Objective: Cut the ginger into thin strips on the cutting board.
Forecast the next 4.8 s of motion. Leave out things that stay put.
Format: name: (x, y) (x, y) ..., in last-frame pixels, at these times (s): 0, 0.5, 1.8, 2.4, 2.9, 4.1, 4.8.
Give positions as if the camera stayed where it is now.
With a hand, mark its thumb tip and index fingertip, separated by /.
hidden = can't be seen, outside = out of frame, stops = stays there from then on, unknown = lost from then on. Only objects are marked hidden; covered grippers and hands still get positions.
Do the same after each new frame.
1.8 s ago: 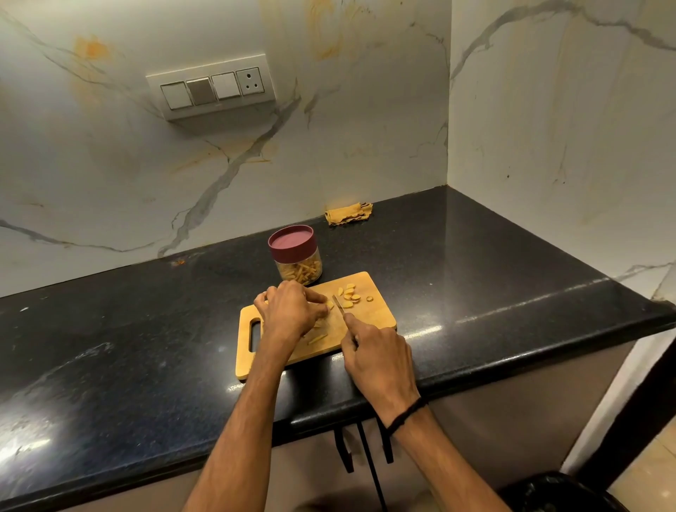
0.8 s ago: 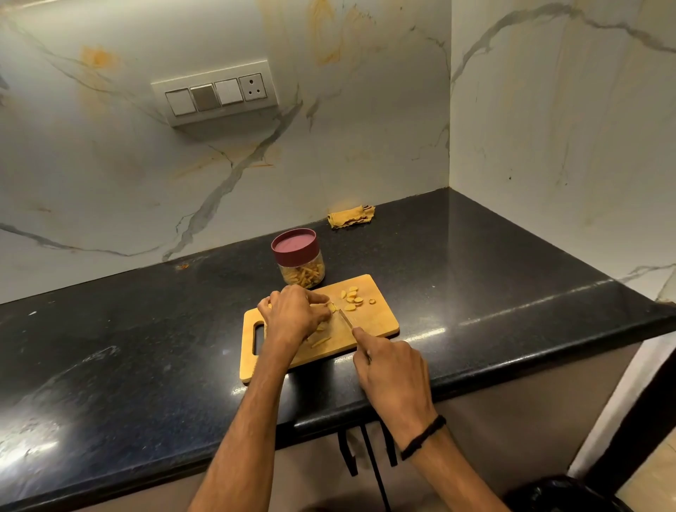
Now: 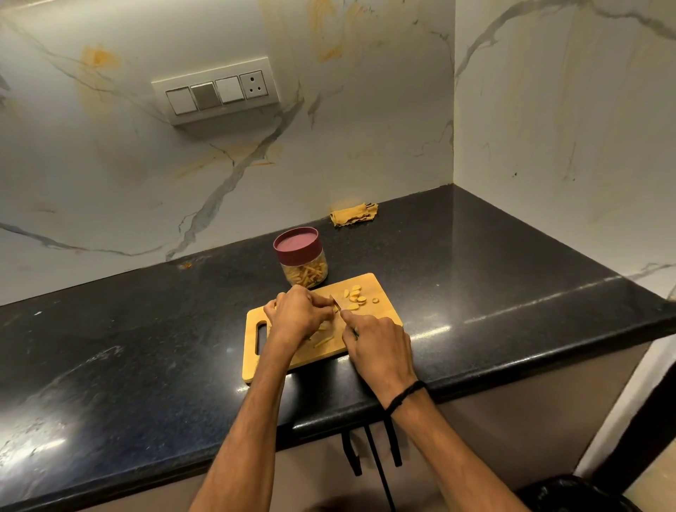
small green-handled knife: (343, 315) (355, 330) (347, 330) (342, 315) (345, 320) (341, 312) (338, 312)
right hand: (346, 312)/(340, 294) (361, 337)/(355, 313) (357, 342)/(348, 315) (348, 319)/(341, 302) (345, 328)/(343, 306) (342, 316)/(341, 294) (335, 315)/(336, 293)

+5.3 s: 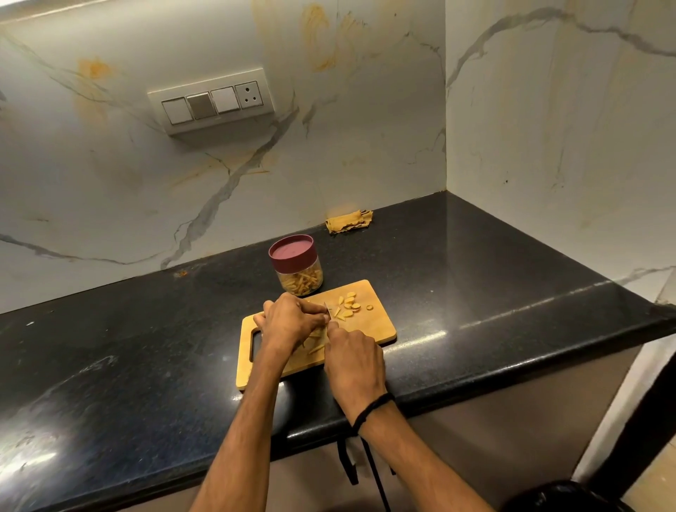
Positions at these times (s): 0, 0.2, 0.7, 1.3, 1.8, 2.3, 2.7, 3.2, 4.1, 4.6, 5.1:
small green-handled knife: (332, 321) (335, 333) (350, 329) (330, 329) (337, 315) (372, 296) (367, 304) (352, 326) stops
left hand: (323, 313)/(323, 311) (324, 313)/(324, 309) (324, 307)/(319, 301) (302, 297)/(300, 293) (312, 295)/(311, 286) (350, 306)/(340, 303) (324, 302)/(319, 295) (341, 315)/(337, 309) (338, 313)/(332, 306) stops
right hand: (329, 329)/(330, 319) (335, 348)/(334, 328) (352, 333)/(352, 309) (334, 332)/(329, 313) (341, 320)/(336, 298) (377, 303)/(379, 287) (370, 311)/(370, 294) (354, 329)/(346, 305) (350, 328)/(345, 307) (345, 342)/(344, 328) (348, 337)/(347, 309)

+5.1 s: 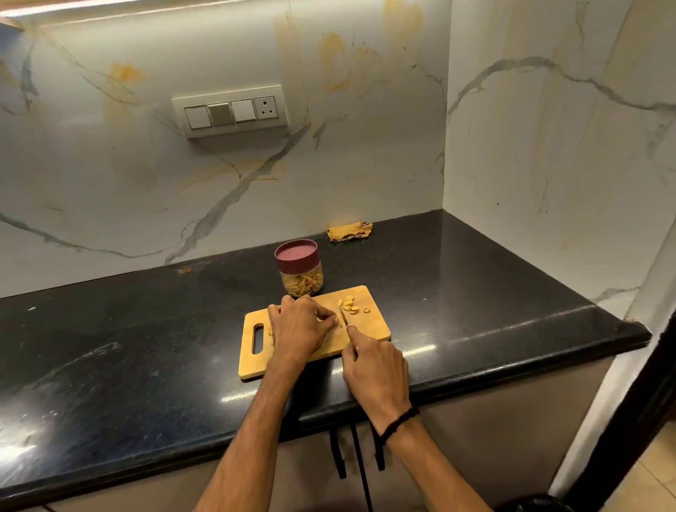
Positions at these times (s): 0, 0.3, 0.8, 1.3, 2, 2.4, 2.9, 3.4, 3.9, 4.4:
small green-handled knife: (348, 326) (343, 324) (352, 340) (343, 326) (347, 326) (341, 324) (352, 328) (342, 325) (358, 326) (330, 334)
left hand: (336, 314)/(330, 309) (335, 313)/(331, 308) (335, 313)/(329, 309) (333, 313)/(330, 309) (333, 314)/(329, 311) (332, 313)/(329, 311) (333, 314)/(327, 310) (333, 313)/(329, 311) (326, 310)/(322, 305) (314, 301)/(310, 298)
right hand: (347, 333)/(347, 309) (344, 329)/(340, 310) (356, 348)/(352, 326) (343, 327)/(343, 305) (349, 329)/(348, 307) (343, 329)/(340, 314) (355, 335)/(354, 311) (344, 325)/(339, 313) (359, 330)/(358, 308) (336, 340)/(332, 320)

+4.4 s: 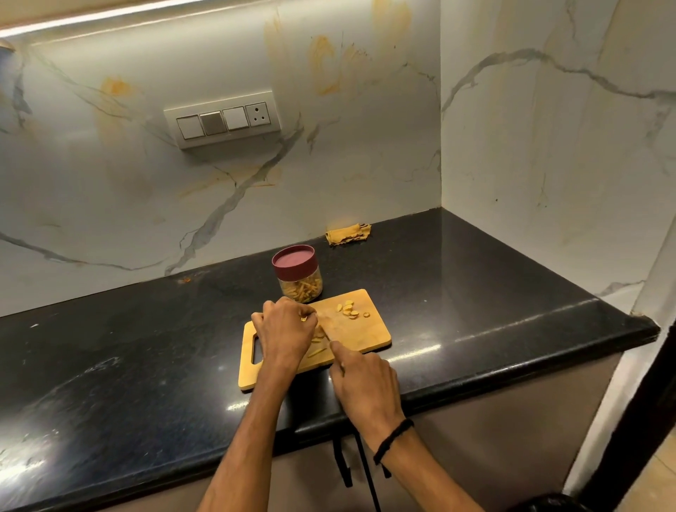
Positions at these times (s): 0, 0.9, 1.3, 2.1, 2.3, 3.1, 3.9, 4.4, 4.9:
small green-handled knife: (330, 341) (375, 312) (369, 321) (363, 324) (362, 324) (345, 330) (353, 336) (340, 330) (346, 342)
left hand: (313, 308)/(309, 304) (337, 293)/(328, 289) (327, 315)/(320, 309) (342, 318)/(332, 312) (330, 314)/(325, 307) (334, 320)/(329, 312) (334, 322)/(324, 315) stops
right hand: (335, 347)/(331, 327) (378, 317)/(376, 298) (371, 326)/(368, 305) (365, 328)/(361, 306) (364, 329)/(359, 307) (344, 334)/(342, 310) (352, 340)/(352, 317) (341, 332)/(339, 311) (353, 354)/(349, 332)

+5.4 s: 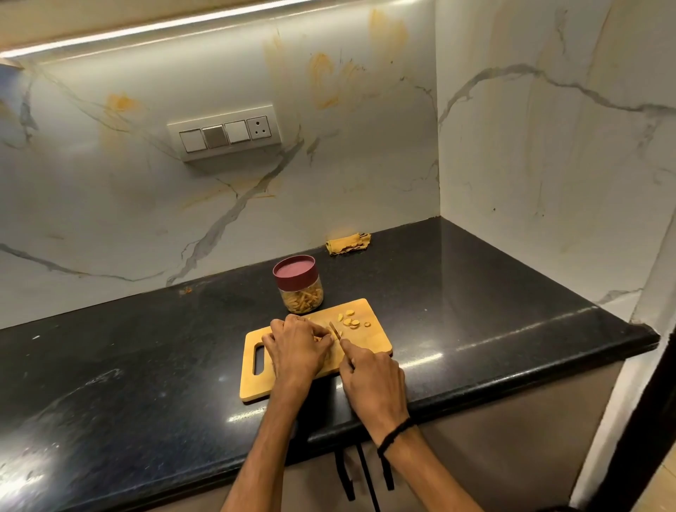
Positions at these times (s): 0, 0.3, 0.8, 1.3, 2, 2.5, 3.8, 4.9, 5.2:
small green-handled knife: (340, 341) (338, 341) (351, 347) (336, 342) (343, 348) (360, 322) (346, 341) (347, 340) (356, 342)
left hand: (330, 332)/(323, 326) (330, 332)/(324, 326) (331, 333)/(322, 329) (329, 333)/(322, 328) (313, 324)/(307, 321) (337, 314)/(336, 302) (341, 334)/(335, 327) stops
right hand: (341, 344)/(339, 323) (339, 343)/(335, 329) (354, 352)/(350, 327) (337, 345)/(334, 334) (346, 353)/(342, 334) (361, 330)/(359, 305) (346, 344)/(344, 322) (348, 344)/(344, 325) (355, 346)/(354, 321)

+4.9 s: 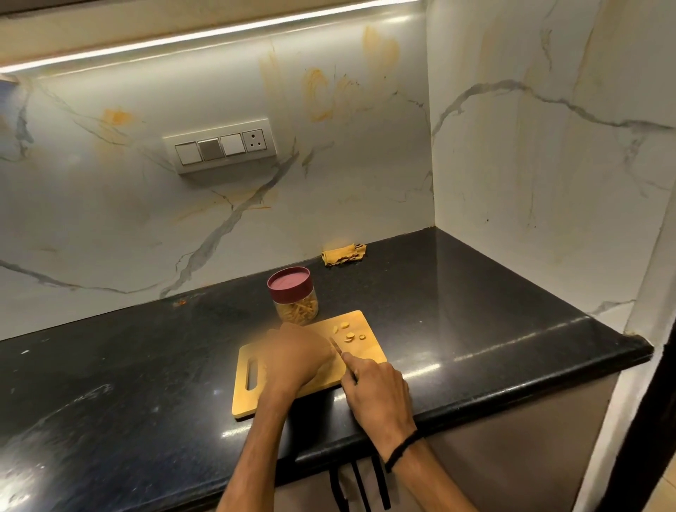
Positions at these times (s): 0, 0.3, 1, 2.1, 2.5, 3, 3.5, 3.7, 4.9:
small green-handled knife: (341, 354) (350, 356) (339, 353) (339, 350) (340, 357) (345, 353) (337, 355) (341, 363) (355, 335)
left hand: (333, 349)/(327, 344) (333, 347)/(327, 344) (333, 346)/(327, 343) (326, 346)/(327, 344) (326, 348)/(325, 346) (328, 347)/(319, 347) (329, 346)/(321, 344) (329, 346)/(320, 342) (324, 319)/(325, 312)
right hand: (342, 358)/(338, 338) (349, 360)/(348, 335) (339, 355)/(335, 337) (339, 354)/(335, 335) (342, 361)/(336, 345) (347, 357)/(342, 338) (340, 357)/(334, 342) (347, 372)/(340, 357) (356, 342)/(353, 320)

